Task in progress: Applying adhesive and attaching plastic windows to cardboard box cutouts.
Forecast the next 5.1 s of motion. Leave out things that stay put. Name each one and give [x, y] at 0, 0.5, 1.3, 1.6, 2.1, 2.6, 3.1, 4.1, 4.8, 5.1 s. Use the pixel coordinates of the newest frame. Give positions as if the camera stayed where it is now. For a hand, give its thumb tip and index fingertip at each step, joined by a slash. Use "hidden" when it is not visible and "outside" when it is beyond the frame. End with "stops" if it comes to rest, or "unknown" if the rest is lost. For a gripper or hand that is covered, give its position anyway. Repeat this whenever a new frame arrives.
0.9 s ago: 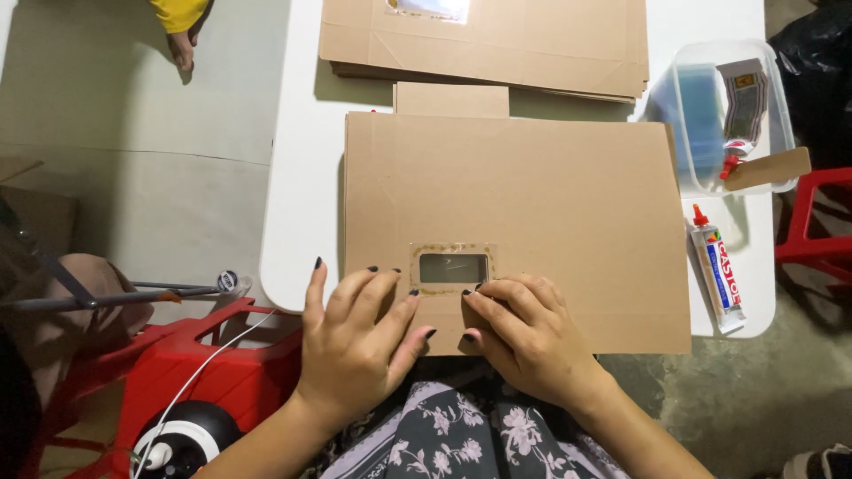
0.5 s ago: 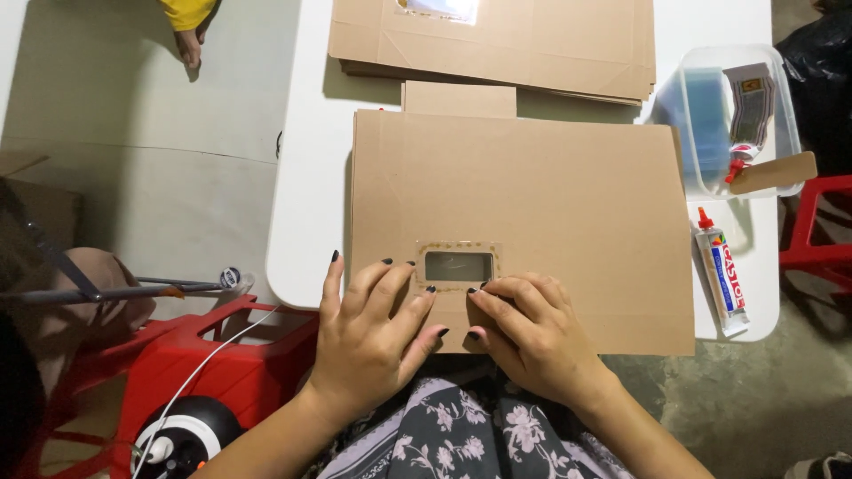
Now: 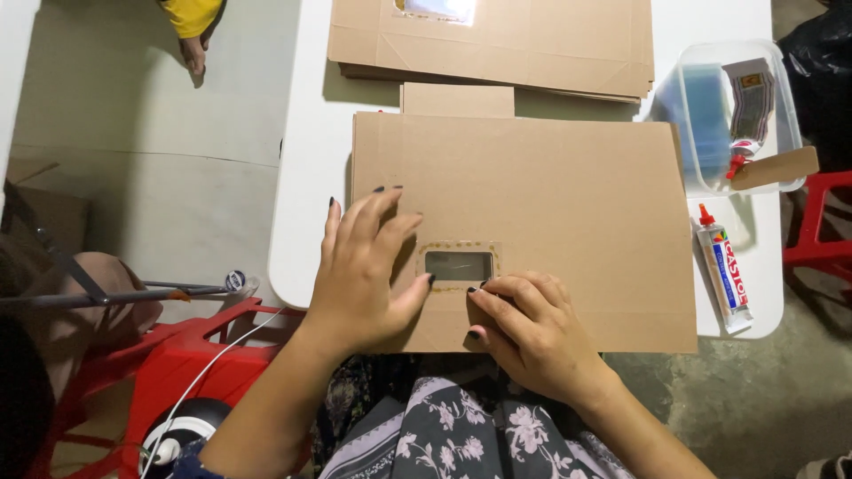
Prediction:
left hand: [426, 279]/[418, 223] [417, 224]/[421, 191] [430, 236]/[425, 190] [436, 244]/[425, 188] [425, 245]/[425, 190] [426, 245]/[424, 191] [449, 237]/[455, 181] [432, 236]/[459, 176] [415, 250]/[443, 175] [413, 251]/[442, 175]
right hand: [477, 323]/[476, 299] [476, 325]/[476, 300] [482, 324]/[483, 293] [490, 326]/[489, 296] [496, 305]/[501, 252] [462, 320]/[446, 253] [511, 237]/[512, 225] [504, 244]/[506, 226] [502, 244]/[504, 226] [499, 259]/[504, 226]

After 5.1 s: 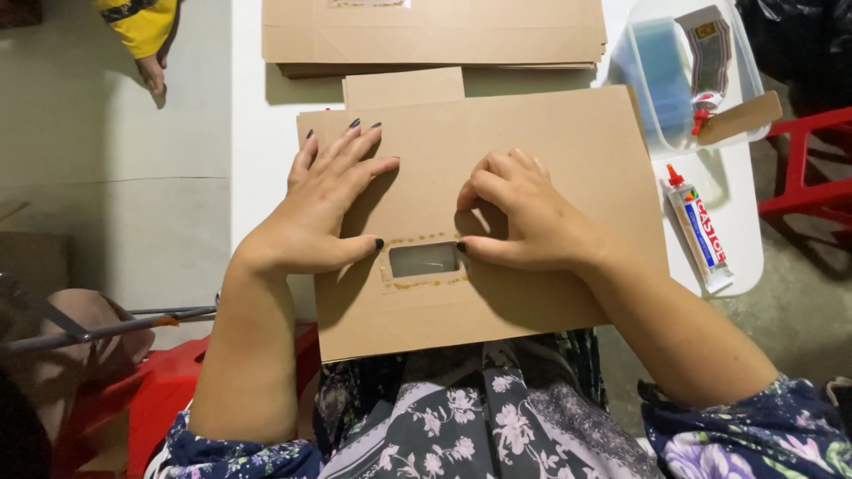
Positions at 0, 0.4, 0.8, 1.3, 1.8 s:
right hand: [465, 246]/[466, 211] [484, 288]/[459, 270] [476, 292]/[465, 265] [472, 300]/[468, 273] [416, 333]/[408, 295]

